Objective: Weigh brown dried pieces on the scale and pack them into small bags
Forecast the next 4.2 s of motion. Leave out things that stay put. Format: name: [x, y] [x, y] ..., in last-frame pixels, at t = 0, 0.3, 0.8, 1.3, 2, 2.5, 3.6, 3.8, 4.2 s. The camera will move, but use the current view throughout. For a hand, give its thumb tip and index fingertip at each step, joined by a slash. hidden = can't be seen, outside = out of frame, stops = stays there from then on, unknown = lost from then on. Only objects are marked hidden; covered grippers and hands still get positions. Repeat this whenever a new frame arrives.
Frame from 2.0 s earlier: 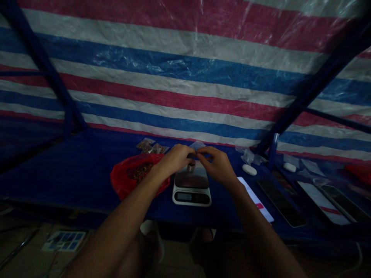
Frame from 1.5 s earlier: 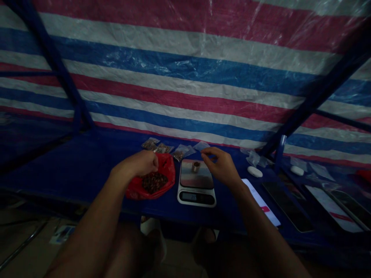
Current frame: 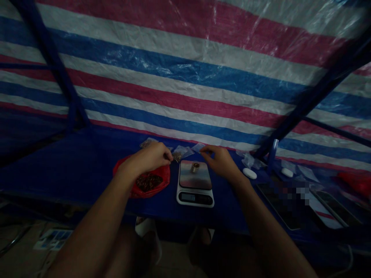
left hand: [168, 161]/[174, 163] [195, 160]/[201, 164] [197, 163]/[201, 165] [193, 155]/[200, 154] [145, 179]/[144, 180] [152, 176]/[155, 177] [195, 159]/[199, 163] [197, 162]/[200, 165] [198, 164]/[201, 165]
right hand: [202, 154]/[198, 153] [208, 154]/[204, 154] [209, 155]/[205, 155] [206, 158]/[202, 158] [190, 160]/[190, 160] [193, 161]/[193, 161] [201, 146]/[199, 151] [202, 149]/[200, 154] [203, 153]/[201, 155]

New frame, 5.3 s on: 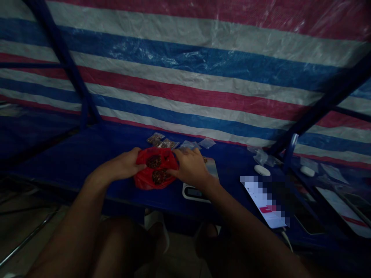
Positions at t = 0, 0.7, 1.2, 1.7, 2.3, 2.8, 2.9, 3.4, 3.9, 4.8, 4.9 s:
red plastic bag of dried pieces: [156, 168] [151, 160] [149, 168] stops
left hand: [149, 165]/[147, 156] [142, 152]/[140, 159] [151, 169]/[156, 167] unknown
right hand: [168, 168]/[172, 154] [182, 150]/[177, 142] [155, 174]/[154, 170] [165, 165]/[162, 170] [167, 170]/[163, 173] [203, 155]/[198, 159] [206, 156]/[201, 161] [205, 158]/[200, 162] [203, 152]/[204, 149] [201, 152]/[200, 156] [202, 151]/[200, 154]

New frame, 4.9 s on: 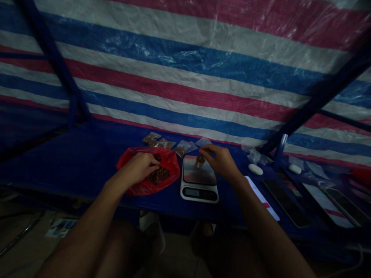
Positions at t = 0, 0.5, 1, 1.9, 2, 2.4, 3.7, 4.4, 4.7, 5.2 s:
left hand: [158, 167]/[162, 169] [163, 154]/[166, 154] [192, 152]/[197, 149] [202, 158]/[208, 155] [201, 158]/[208, 152] [201, 158]/[208, 151] [194, 160]/[200, 150] [186, 159]/[194, 152] [185, 158]/[193, 152] [184, 154]/[192, 152]
right hand: [200, 152]/[198, 155] [203, 149]/[200, 152] [206, 146]/[202, 146] [208, 147]/[204, 148] [208, 147]/[204, 148] [211, 158]/[208, 160] [206, 151]/[202, 153] [201, 152]/[199, 155] [202, 158]/[201, 161] [202, 151]/[200, 155]

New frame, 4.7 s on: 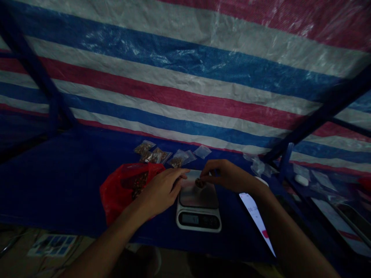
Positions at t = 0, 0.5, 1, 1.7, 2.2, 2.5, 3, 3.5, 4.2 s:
left hand: [181, 179]/[191, 170] [181, 174]/[190, 169] [178, 172]/[186, 170] [196, 185]/[195, 163] [196, 187]/[196, 165] [197, 187]/[195, 165] [198, 185]/[196, 165] [197, 185]/[195, 164] [198, 188]/[197, 165]
right hand: [202, 178]/[201, 182] [202, 168]/[200, 171] [198, 165]/[195, 167] [206, 178]/[200, 181] [205, 173]/[199, 175] [203, 175]/[197, 180] [197, 174]/[195, 176] [218, 191]/[215, 191] [209, 182]/[202, 182]

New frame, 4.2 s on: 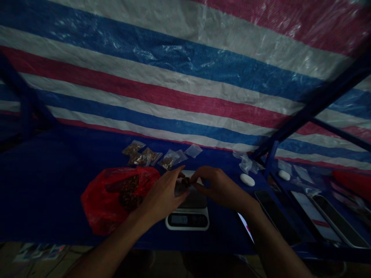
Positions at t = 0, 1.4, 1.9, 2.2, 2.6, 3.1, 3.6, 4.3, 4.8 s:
small clear cup: [185, 184] [185, 184] [185, 184] [187, 187] [189, 182] [184, 182] [179, 171] [194, 184] hidden
small clear zip bag with brown pieces: [169, 160] [171, 155] [167, 150] [173, 179] [175, 180] [173, 182] [169, 177] [170, 176] [175, 174]
portion of brown dried pieces: [186, 181] [186, 183] [186, 183] [186, 185] [187, 180] [181, 182] [172, 176] [171, 183] [173, 179]
left hand: [187, 190]/[186, 167] [181, 160]/[171, 151] [173, 154]/[171, 142] [173, 187]/[180, 171] [175, 189]/[182, 172] [176, 190]/[182, 178] [176, 183]/[184, 169] [175, 169]/[171, 150] [188, 179]/[175, 153]
right hand: [198, 185]/[191, 185] [202, 183]/[197, 180] [196, 190]/[195, 178] [187, 195]/[187, 181] [187, 188]/[187, 178] [183, 187]/[180, 181] [178, 179]/[175, 167] [189, 184]/[187, 172] [185, 176]/[185, 177]

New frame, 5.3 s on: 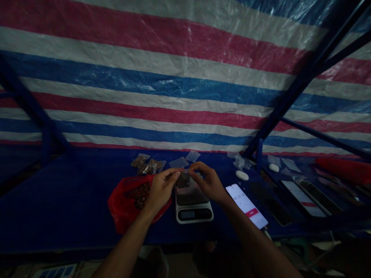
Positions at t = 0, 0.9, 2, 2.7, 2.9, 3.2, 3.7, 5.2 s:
small clear zip bag with brown pieces: [183, 178] [184, 183] [165, 158] [151, 166] stops
left hand: [181, 171]/[184, 171] [184, 175]/[185, 176] [165, 155]/[165, 152] [149, 199]/[152, 193] [153, 200]/[155, 195] [150, 201]/[156, 195] [146, 199]/[153, 196] [155, 196]/[159, 194]
right hand: [190, 172]/[189, 174] [186, 176]/[187, 179] [197, 168]/[197, 170] unknown

